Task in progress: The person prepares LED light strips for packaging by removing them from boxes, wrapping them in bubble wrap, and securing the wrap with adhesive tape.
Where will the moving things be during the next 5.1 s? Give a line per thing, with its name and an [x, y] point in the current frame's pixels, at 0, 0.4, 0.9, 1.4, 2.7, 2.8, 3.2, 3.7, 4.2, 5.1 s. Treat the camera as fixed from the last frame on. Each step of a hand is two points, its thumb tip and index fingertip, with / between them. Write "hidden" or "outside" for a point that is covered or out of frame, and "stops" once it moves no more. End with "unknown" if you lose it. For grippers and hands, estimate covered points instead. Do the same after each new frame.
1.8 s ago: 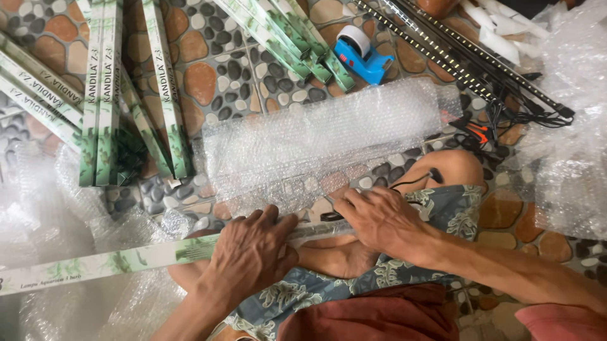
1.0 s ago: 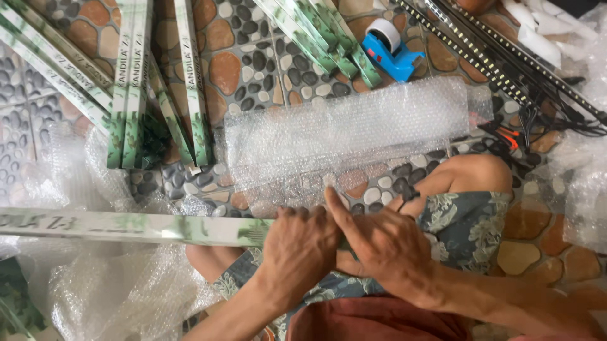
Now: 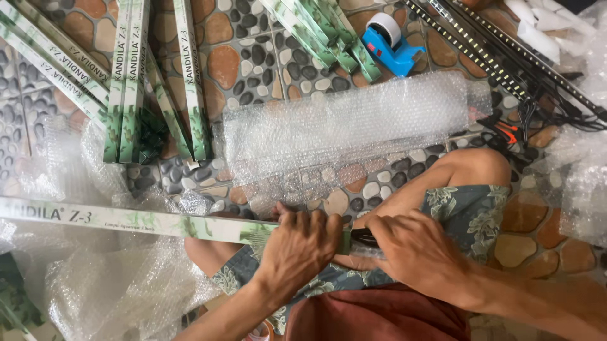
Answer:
long green and white Kandila box: [156, 223] [162, 221] [165, 214] [184, 237] [201, 224] [197, 224] [188, 228] [198, 236] [195, 236] [195, 229]
bubble-wrapped LED light tube: [364, 244] [361, 243] [353, 252] hidden [390, 257] [381, 262] hidden hidden hidden hidden
left hand: [330, 226]/[325, 230] [321, 224]/[320, 229] [331, 229]/[329, 236] [343, 246]/[344, 251] [344, 243]/[342, 252] [350, 249]/[347, 258] [346, 245]/[348, 243] [354, 268]/[329, 241] [359, 294]/[327, 253] [355, 310]/[324, 261]
right hand: [352, 262]/[367, 229] [358, 260]/[353, 233] [363, 256]/[363, 243] [344, 239]/[337, 227] [361, 267]/[374, 263] [359, 268]/[371, 255] [359, 251]/[349, 241] [355, 267]/[351, 240] [358, 267]/[350, 254] [347, 270]/[346, 260]

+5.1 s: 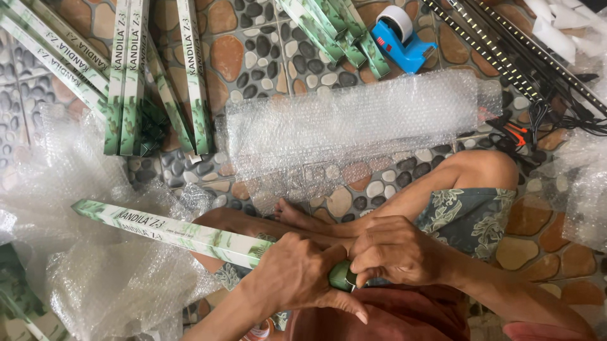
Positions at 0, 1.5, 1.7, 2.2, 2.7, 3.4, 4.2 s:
long green and white Kandila box: [204, 239] outside outside stops
black LED light tube with cord: hidden [511, 22] [511, 22] outside [465, 20] [428, 155] [436, 294]
black LED light tube with cord: hidden hidden hidden [498, 29] [494, 76] [357, 123] [389, 267]
left hand: [362, 321]/[331, 268] [326, 91]/[324, 83] [318, 63]/[318, 34] [314, 154]/[292, 127] [430, 184]/[426, 136] [311, 316]/[313, 282] [300, 294]/[309, 277]
right hand: [356, 282]/[356, 271] [503, 120]/[503, 118] [519, 81]/[532, 71] [571, 77]/[584, 74] [433, 182]/[422, 173] [386, 128]/[364, 111] [383, 295]/[377, 285]

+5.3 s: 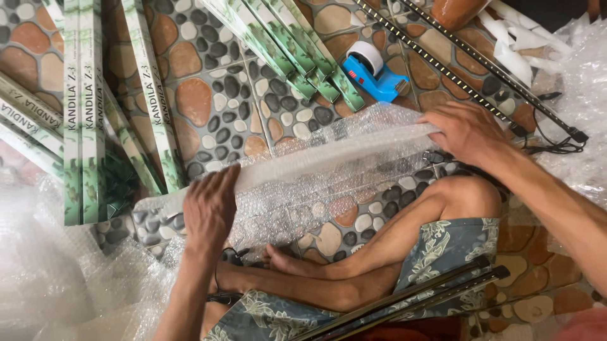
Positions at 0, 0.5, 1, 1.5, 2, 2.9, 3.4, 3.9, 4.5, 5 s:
black LED light tube with cord: [398, 298] [398, 298] [398, 298] [398, 298] [358, 325] [322, 194] [340, 182] [336, 184] [314, 184] [312, 183]
black LED light tube with cord: [413, 308] [413, 308] [413, 308] [413, 308] [372, 325] [385, 316] stops
bubble wrap sheet: [318, 159] [327, 177] [332, 164] [335, 173] [327, 182] stops
left hand: [228, 187]/[238, 171] [255, 231]/[244, 205] [211, 207]/[213, 197] [230, 184]/[229, 178] outside/[309, 332] [190, 222]/[186, 230] [213, 214]/[207, 217] [219, 206]/[215, 210] [290, 193]/[287, 185] [297, 199]/[290, 183]
right hand: [427, 134]/[421, 124] [402, 177]/[396, 159] [465, 119]/[457, 115] [421, 126]/[425, 117] [375, 324]/[376, 311] [381, 179]/[384, 168] [396, 174]/[399, 163] [397, 175]/[400, 164] [365, 175]/[371, 163] [362, 193]/[366, 183]

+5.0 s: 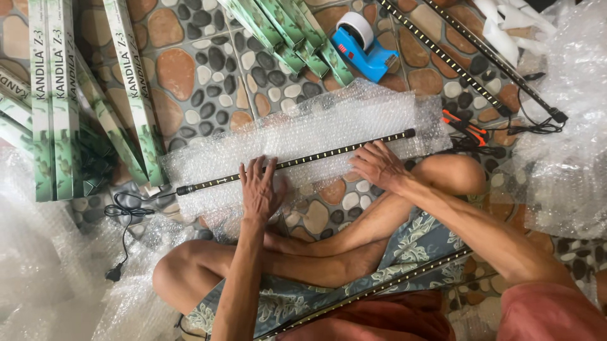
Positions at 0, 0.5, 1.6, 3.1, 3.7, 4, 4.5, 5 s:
black LED light tube with cord: [299, 161] [297, 161] [305, 158] [307, 141] [286, 193] [303, 185] [312, 178] [309, 176]
bubble wrap sheet: [303, 152] [302, 155] [306, 155] [305, 121] [290, 173] [308, 157] [319, 140] [317, 142]
left hand: [284, 178]/[277, 162] [290, 189]/[279, 164] [278, 160]/[276, 162] [301, 154]/[292, 143] [274, 247]/[264, 237] [311, 220]/[308, 229] [327, 200]/[330, 197] [325, 217]/[317, 231]
right hand: [349, 173]/[353, 164] [349, 172]/[355, 163] [341, 146]/[346, 139] [333, 142]/[331, 116] [386, 57]/[396, 48] [385, 56]/[387, 56] [374, 82]/[381, 83] [372, 67]/[382, 47]

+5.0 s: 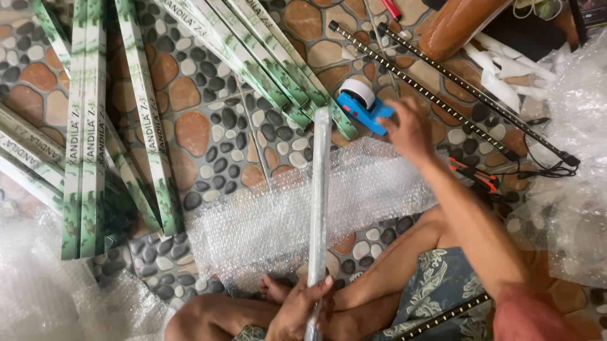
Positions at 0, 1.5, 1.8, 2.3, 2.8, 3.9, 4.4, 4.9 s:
long green and white Kandila box: [92, 131] [92, 131] [92, 131] [92, 131] [92, 131] [286, 248] [200, 310] [181, 270]
black LED light tube with cord: [318, 227] [276, 182] [256, 179] [230, 194] [246, 222] [453, 122] [380, 199] [388, 207]
bubble wrap sheet: [318, 227] [276, 182] [256, 179] [230, 194] [246, 222] [453, 122] [380, 199] [388, 207]
left hand: [334, 276]/[326, 290] [295, 180]/[293, 203] [273, 170]/[266, 185] [253, 187]/[256, 207] [213, 233]/[240, 224] outside [320, 297]/[354, 288] [278, 228]/[303, 214]
right hand: [373, 124]/[383, 104] [387, 117]/[389, 114] [403, 125]/[412, 128] [282, 277]/[293, 260] [306, 304]/[308, 314] [415, 177]/[424, 165] [369, 282]/[377, 269] [516, 334]/[504, 301]

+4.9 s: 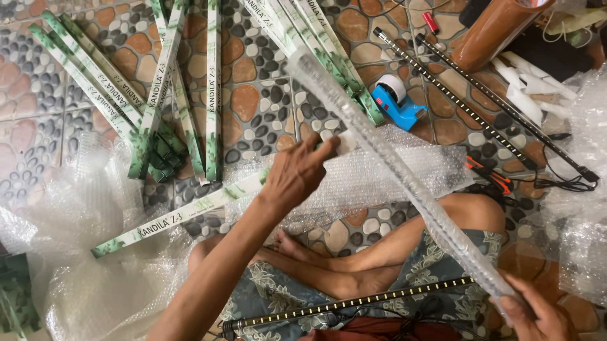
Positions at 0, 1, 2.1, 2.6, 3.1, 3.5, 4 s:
long green and white Kandila box: [223, 197] [181, 138] [171, 190] [190, 208] [190, 212] [194, 228] [193, 219]
black LED light tube with cord: [403, 178] [379, 246] [303, 187] [373, 237] [355, 241] [437, 265] [373, 247]
bubble wrap sheet: [403, 178] [379, 246] [308, 186] [369, 240] [355, 241] [437, 265] [372, 252]
left hand: [311, 155]/[333, 140] [295, 174]/[331, 187] [263, 192]/[256, 174] [317, 245]/[315, 216] [303, 230]/[319, 220] [325, 250]/[326, 247] [331, 231]/[331, 235]
right hand: [507, 296]/[501, 272] [498, 311]/[488, 294] [445, 249]/[447, 262] [453, 239]/[456, 225] [387, 241]/[379, 235] [360, 251]/[368, 250] [391, 255]/[385, 242]

